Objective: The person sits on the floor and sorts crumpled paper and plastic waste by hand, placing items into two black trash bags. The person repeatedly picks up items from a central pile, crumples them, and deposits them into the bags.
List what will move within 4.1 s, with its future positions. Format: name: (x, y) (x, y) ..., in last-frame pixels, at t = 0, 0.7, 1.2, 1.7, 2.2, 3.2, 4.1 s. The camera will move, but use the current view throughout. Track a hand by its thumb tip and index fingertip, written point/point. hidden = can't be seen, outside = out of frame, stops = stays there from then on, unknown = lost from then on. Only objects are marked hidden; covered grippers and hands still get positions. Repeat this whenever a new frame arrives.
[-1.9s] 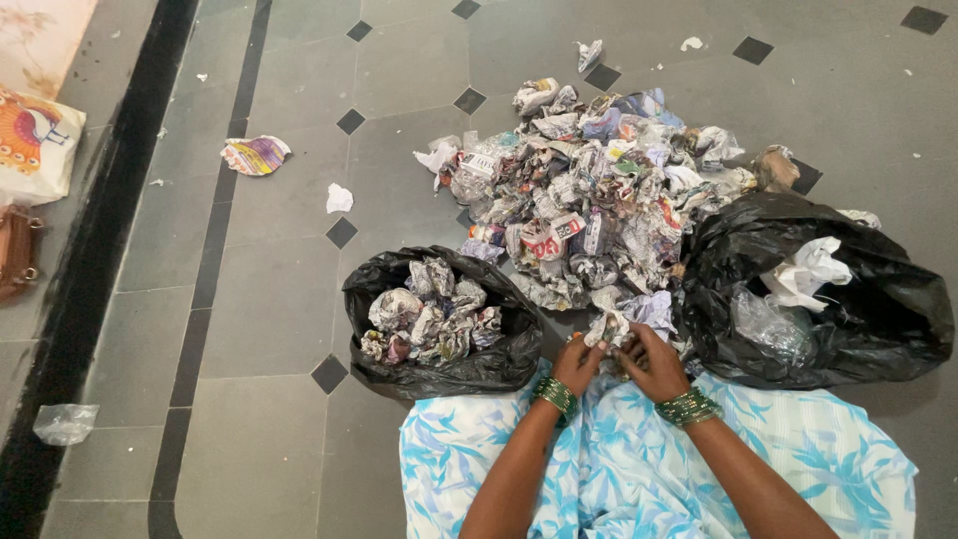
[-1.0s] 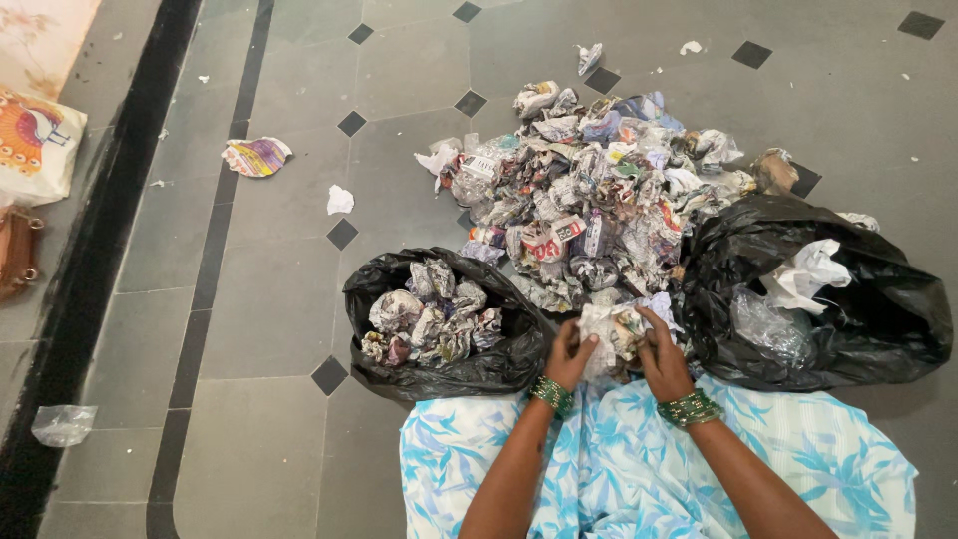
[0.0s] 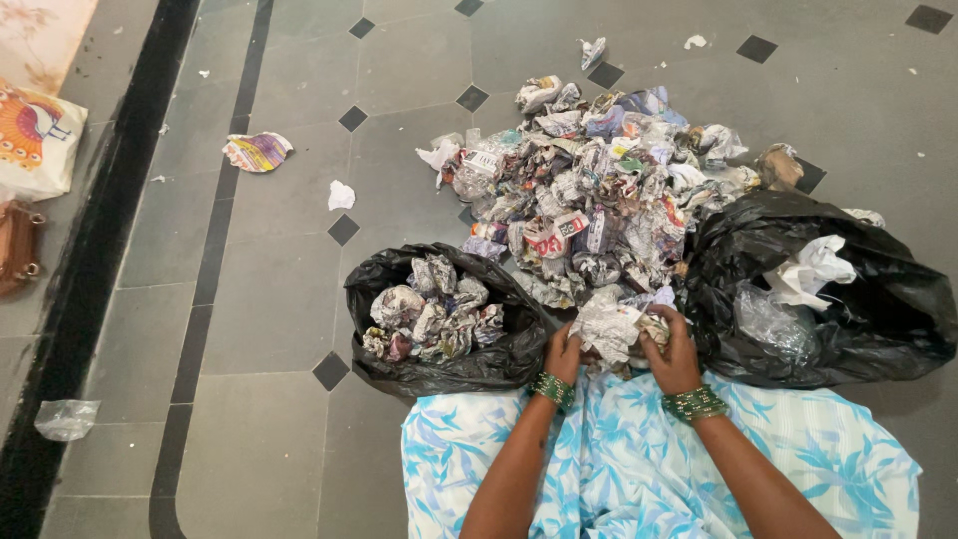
crumpled newspaper piece: (614, 328) (618, 337) (609, 337) (613, 343) (611, 346) (615, 343) (621, 347)
left hand: (579, 334)/(580, 320) (610, 352)/(603, 339) (620, 355)/(609, 339) (616, 354)/(610, 352) (593, 350)/(597, 337) (610, 353)/(598, 338) (610, 351)/(597, 338)
right hand: (643, 334)/(655, 306) (632, 343)/(640, 308) (622, 357)/(620, 321) (625, 348)/(624, 332) (624, 352)/(622, 340) (627, 350)/(628, 331) (637, 350)/(645, 335)

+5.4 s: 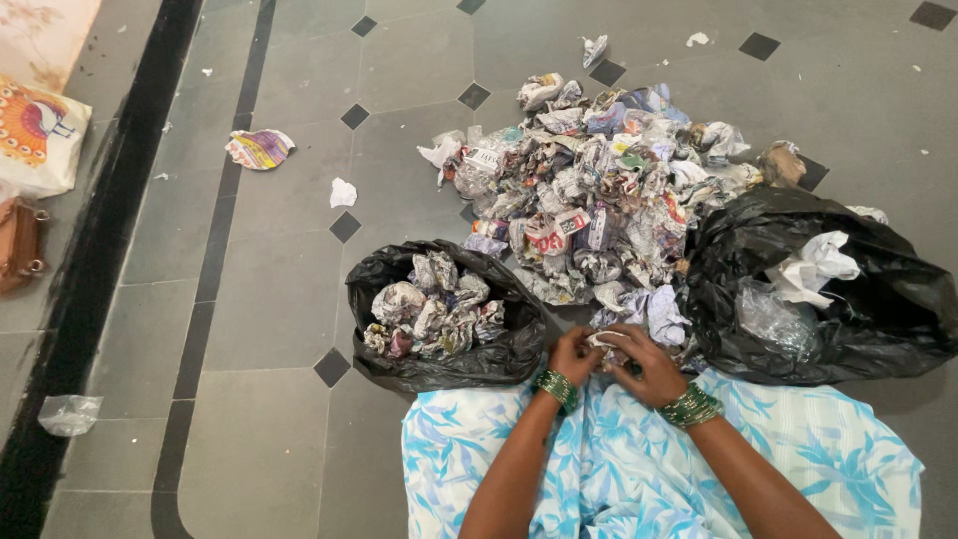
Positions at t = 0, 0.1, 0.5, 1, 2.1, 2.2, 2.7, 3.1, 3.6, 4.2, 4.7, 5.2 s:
crumpled newspaper piece: (608, 349) (608, 347) (611, 350) (607, 348) (624, 351) (625, 348) (641, 335) (714, 322) (803, 306) (781, 265) (762, 276) (762, 274)
right hand: (614, 368)/(603, 336) (606, 373)/(600, 333) (627, 349)/(610, 331) (612, 365)/(601, 329) (617, 349)/(631, 341) (621, 341)/(633, 338) (646, 329)/(635, 308) (732, 303)/(725, 299) (822, 291)/(832, 280) (773, 299)/(821, 266) (756, 300)/(773, 267) (754, 298)/(773, 266)

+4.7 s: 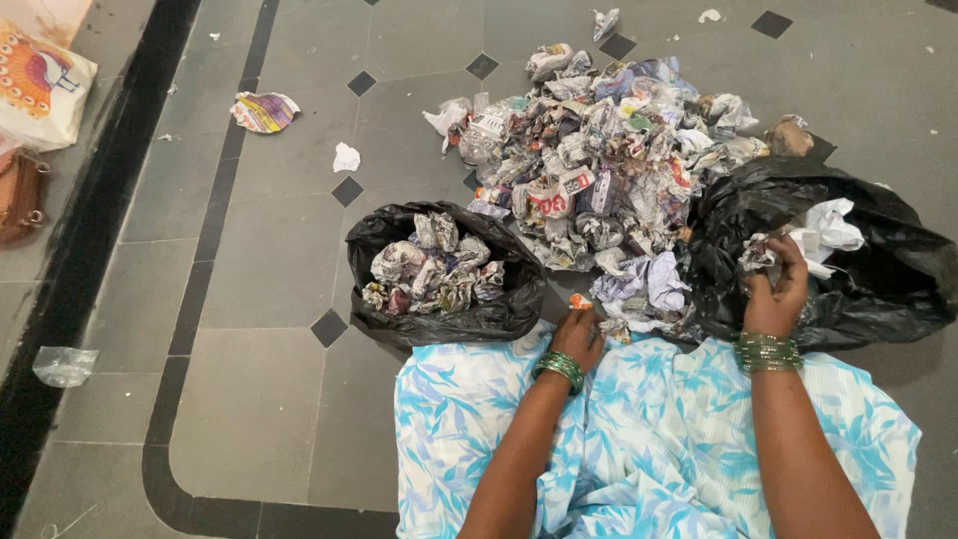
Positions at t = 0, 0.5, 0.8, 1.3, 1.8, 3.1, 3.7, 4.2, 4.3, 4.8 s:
small orange and white paper scrap: (581, 302) (581, 302) (581, 302) (588, 299) (587, 301) (601, 308) (594, 305) (587, 302) (589, 300) (604, 309)
left hand: (601, 335)/(598, 318) (602, 336)/(600, 318) (601, 333)/(596, 307) (602, 334)/(599, 310) (604, 341)/(607, 315) (603, 337)/(599, 307) (593, 338)/(592, 319) (596, 308)/(587, 291) (601, 307)/(588, 290) (618, 319)/(600, 302)
right hand: (753, 277)/(772, 245) (751, 276)/(771, 244) (756, 272)/(782, 239) (716, 282)/(709, 253) (635, 319)/(626, 305) (629, 329)/(622, 314) (631, 329)/(623, 314) (628, 326)/(620, 309) (624, 324)/(617, 304) (619, 331)/(606, 298)

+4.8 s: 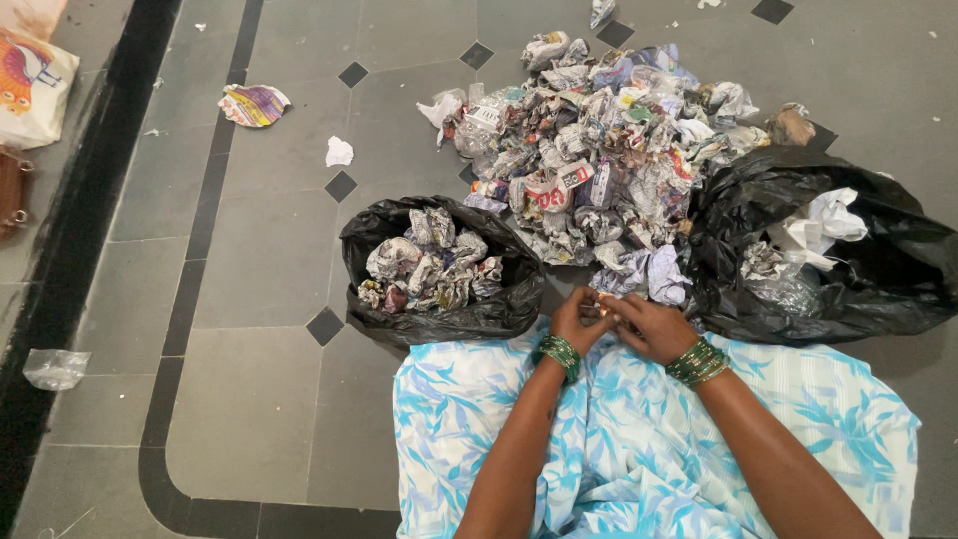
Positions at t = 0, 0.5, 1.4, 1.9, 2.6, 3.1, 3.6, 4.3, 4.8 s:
small orange and white paper scrap: (602, 308) (614, 302) (611, 307) (615, 304) (618, 312) (616, 308) (624, 306) (788, 250) (767, 254)
left hand: (616, 318)/(598, 301) (611, 312)/(605, 293) (611, 315)/(610, 288) (616, 318)/(605, 294) (610, 316)/(607, 306) (611, 313)/(603, 312) (606, 308)/(603, 298) (606, 328)/(611, 316) (607, 321)/(610, 312)
right hand: (617, 330)/(604, 297) (629, 311)/(628, 290) (627, 318)/(617, 297) (621, 321)/(622, 284) (617, 328)/(613, 291) (618, 325)/(615, 293) (628, 307)/(626, 293) (787, 251)/(804, 247) (769, 251)/(780, 247)

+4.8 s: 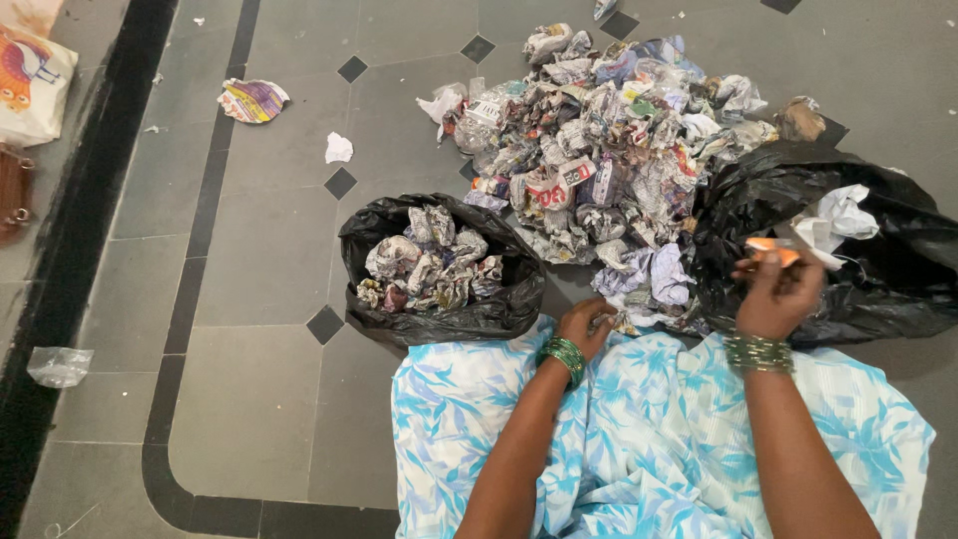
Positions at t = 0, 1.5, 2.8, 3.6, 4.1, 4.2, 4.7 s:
crumpled newspaper piece: hidden (786, 264) (603, 318) (599, 329) (613, 331) stops
small orange and white paper scrap: (772, 252) (453, 260) stops
left hand: (610, 319)/(613, 310) (448, 262)/(432, 246) (601, 320)/(610, 299) (608, 337)/(606, 294) (613, 335)/(616, 302) stops
right hand: (775, 249)/(786, 244) (792, 271)/(802, 274) (612, 339)/(613, 314) (597, 356)/(593, 310) (614, 348)/(606, 312) (607, 350)/(602, 311) (614, 343)/(607, 314)

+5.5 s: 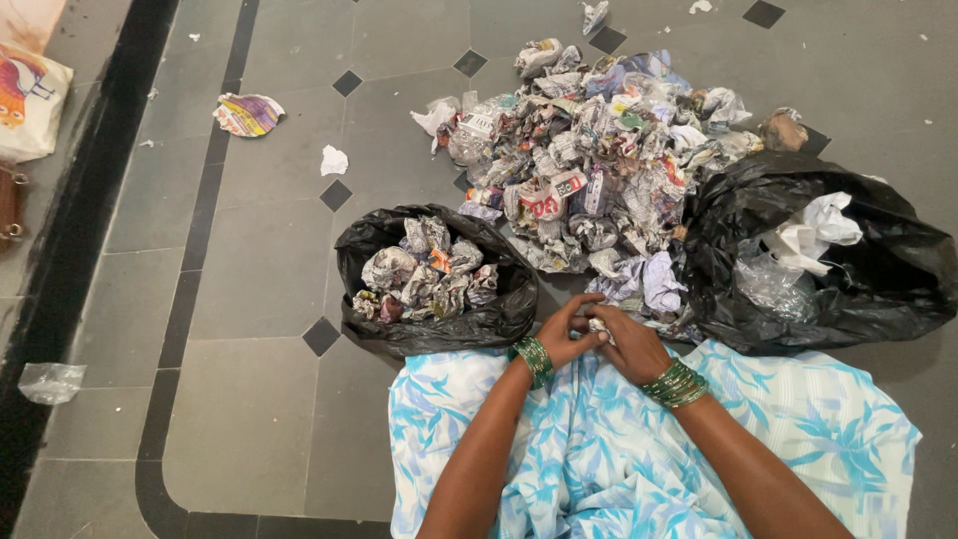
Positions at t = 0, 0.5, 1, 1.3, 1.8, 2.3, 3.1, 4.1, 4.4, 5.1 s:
crumpled newspaper piece: (600, 328) (601, 328) (599, 328) (597, 326) (599, 325) (597, 324) (596, 325) (588, 311) stops
left hand: (605, 338)/(601, 295) (604, 337)/(599, 299) (607, 339)/(601, 296) (606, 338)/(600, 294) (602, 334)/(598, 295) (604, 331)/(600, 297) (601, 332)/(599, 298) (589, 309)/(589, 288) (589, 311)/(589, 291) (580, 305)/(580, 308)

